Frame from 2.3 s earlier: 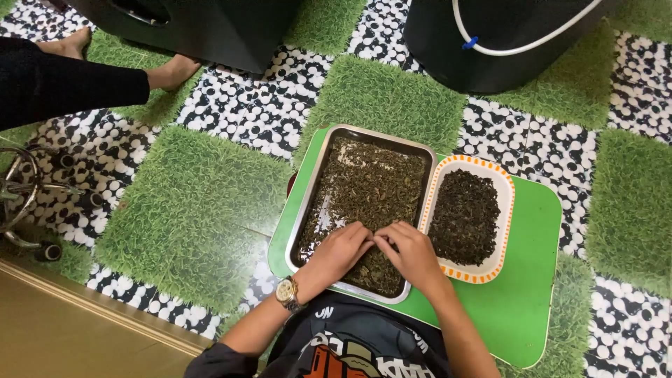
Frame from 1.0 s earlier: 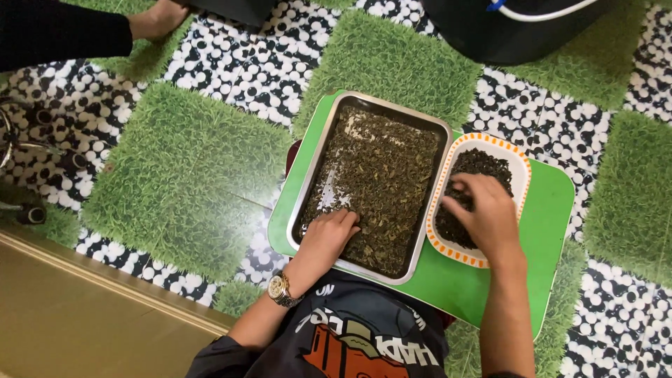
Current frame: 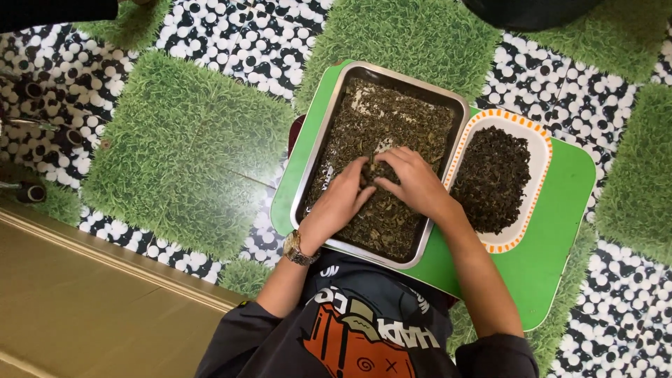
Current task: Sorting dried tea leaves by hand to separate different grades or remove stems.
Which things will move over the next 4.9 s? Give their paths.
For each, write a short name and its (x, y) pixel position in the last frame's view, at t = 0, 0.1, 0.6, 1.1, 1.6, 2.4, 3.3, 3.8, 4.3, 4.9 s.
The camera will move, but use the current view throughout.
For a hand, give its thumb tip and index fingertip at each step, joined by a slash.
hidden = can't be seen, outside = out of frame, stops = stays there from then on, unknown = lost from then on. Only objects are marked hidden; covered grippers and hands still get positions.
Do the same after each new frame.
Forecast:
small dried tea leaf: (371, 168) (374, 170) (374, 172) (378, 171) (383, 177) (390, 181) hidden hidden hidden hidden
left hand: (370, 190)/(365, 158) (371, 183)/(368, 155) (372, 177)/(372, 157) (370, 176)/(372, 165) (375, 188)/(378, 176) (374, 186)/(376, 182) (356, 183)/(356, 179) (348, 172)/(347, 160) (352, 179)/(351, 169) (355, 196)/(351, 190)
right hand: (382, 180)/(376, 159) (384, 178)/(378, 159) (381, 183)/(378, 161) (379, 181)/(381, 170) (390, 183)/(391, 173) (399, 188)/(398, 179) (430, 209)/(434, 207) (485, 221)/(492, 220) (456, 211)/(462, 215) (409, 213)/(408, 205)

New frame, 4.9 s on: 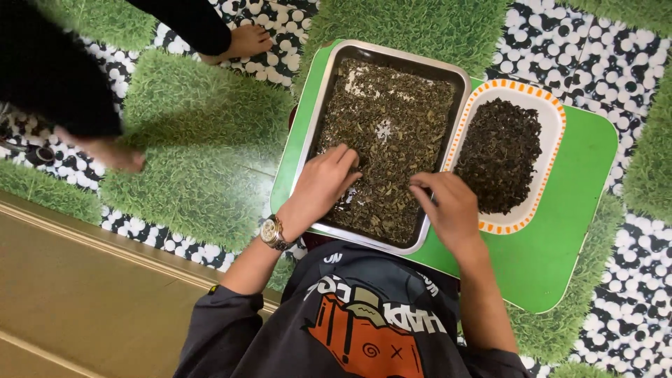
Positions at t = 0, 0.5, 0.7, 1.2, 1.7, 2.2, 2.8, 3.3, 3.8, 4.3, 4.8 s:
small dried tea leaf: (360, 170) (383, 196) (380, 201) hidden hidden hidden hidden hidden hidden hidden hidden
left hand: (358, 171)/(353, 166) (372, 194)/(369, 188) (381, 201)/(380, 194) (386, 171)/(385, 166) (387, 157)/(395, 149) (394, 163)/(391, 159) (385, 176)/(395, 167) (378, 169)/(383, 167) (381, 166)/(387, 170) (388, 169)/(395, 181) (395, 183)/(400, 179)
right hand: (415, 187)/(413, 179) (395, 196)/(397, 190) (384, 202)/(385, 199) (437, 194)/(440, 193) (493, 187)/(505, 194) (454, 183)/(452, 181) (395, 178)/(398, 173) (402, 172)/(399, 169) (398, 185)/(404, 171) (402, 179)/(404, 176) (409, 182)/(410, 180)

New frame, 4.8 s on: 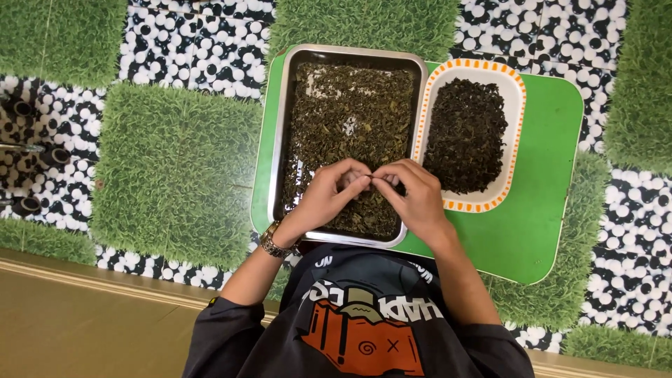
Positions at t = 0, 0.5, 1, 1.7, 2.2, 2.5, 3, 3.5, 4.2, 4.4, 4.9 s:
left hand: (365, 180)/(370, 176) (365, 182)/(369, 174) (367, 194)/(362, 185) (361, 188)/(362, 186) (361, 185)/(372, 186) (358, 185)/(366, 183) (359, 192)/(366, 184) (350, 198)/(355, 193) (347, 196)/(352, 192) (345, 197)/(350, 192) (345, 179)/(343, 166)
right hand: (379, 178)/(378, 175) (379, 179)/(374, 174) (372, 189)/(367, 186) (370, 185)/(367, 184) (372, 186)/(370, 186) (371, 187)/(369, 186) (375, 186)/(374, 186) (379, 181)/(378, 180) (391, 147)/(386, 132) (381, 147)/(375, 133) (373, 149)/(365, 139)

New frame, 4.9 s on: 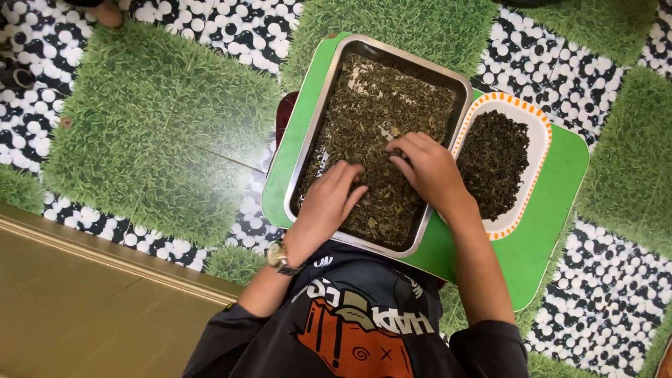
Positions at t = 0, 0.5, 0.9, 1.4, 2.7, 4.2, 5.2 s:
small dried tea leaf: hidden hidden hidden hidden hidden (336, 150) (399, 183)
left hand: (364, 185)/(363, 170) (353, 185)/(352, 182) (361, 187)/(358, 185) (375, 185)/(378, 173) (353, 203)/(353, 202) (352, 201)/(346, 200) (345, 166)/(342, 160)
right hand: (395, 159)/(390, 147) (389, 165)/(393, 150) (388, 165)/(388, 159) (380, 181)/(381, 176) (351, 150)/(354, 135) (342, 149)/(345, 145) (401, 182)/(404, 180)

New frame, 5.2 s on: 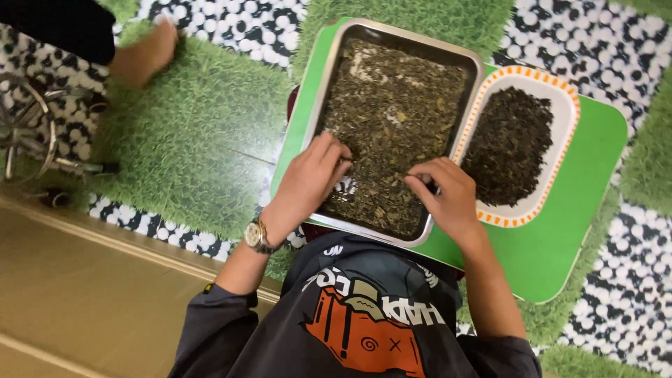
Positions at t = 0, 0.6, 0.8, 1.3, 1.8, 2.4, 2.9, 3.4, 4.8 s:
small dried tea leaf: (405, 176) (415, 185) (427, 188) hidden hidden hidden hidden hidden hidden
left hand: (348, 162)/(345, 156) (411, 189)/(420, 182) (423, 191)/(431, 188) (475, 185)/(496, 180) (527, 148)/(540, 136) (519, 139)/(522, 131) (493, 166)/(504, 155) (503, 164)/(507, 157) (402, 172)/(405, 165)
right hand: (408, 176)/(410, 174) (419, 184)/(416, 182) (430, 188)/(427, 186) (508, 203)/(511, 201) (520, 200)/(527, 198) (513, 180)/(525, 171) (513, 179)/(519, 171) (517, 177)/(526, 171) (492, 171)/(498, 167)

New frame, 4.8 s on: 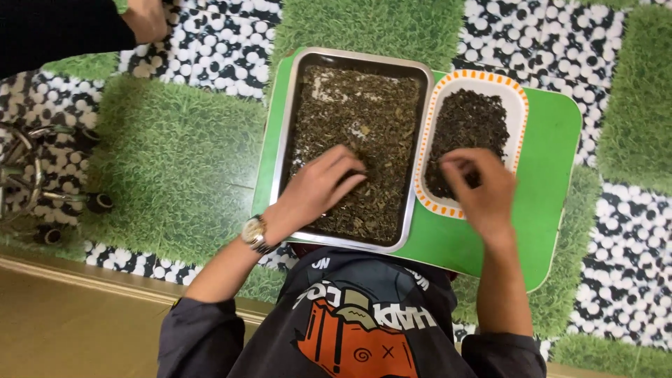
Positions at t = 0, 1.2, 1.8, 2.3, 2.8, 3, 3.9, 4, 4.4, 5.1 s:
left hand: (359, 175)/(360, 169) (422, 177)/(428, 168) (440, 196)/(436, 190) (389, 205)/(390, 203) (375, 216)/(376, 212) (395, 207)/(393, 204) (398, 138)/(400, 138) (382, 123)/(385, 121) (316, 80)/(311, 78) (317, 120)/(324, 93)
right hand: (445, 164)/(449, 158) (464, 163)/(465, 156) (440, 193)/(440, 188) (476, 162)/(478, 160) (455, 152)/(460, 150) (456, 151)/(461, 149) (474, 166)/(470, 153) (474, 168)/(471, 156) (480, 179)/(480, 163) (417, 196)/(414, 189)

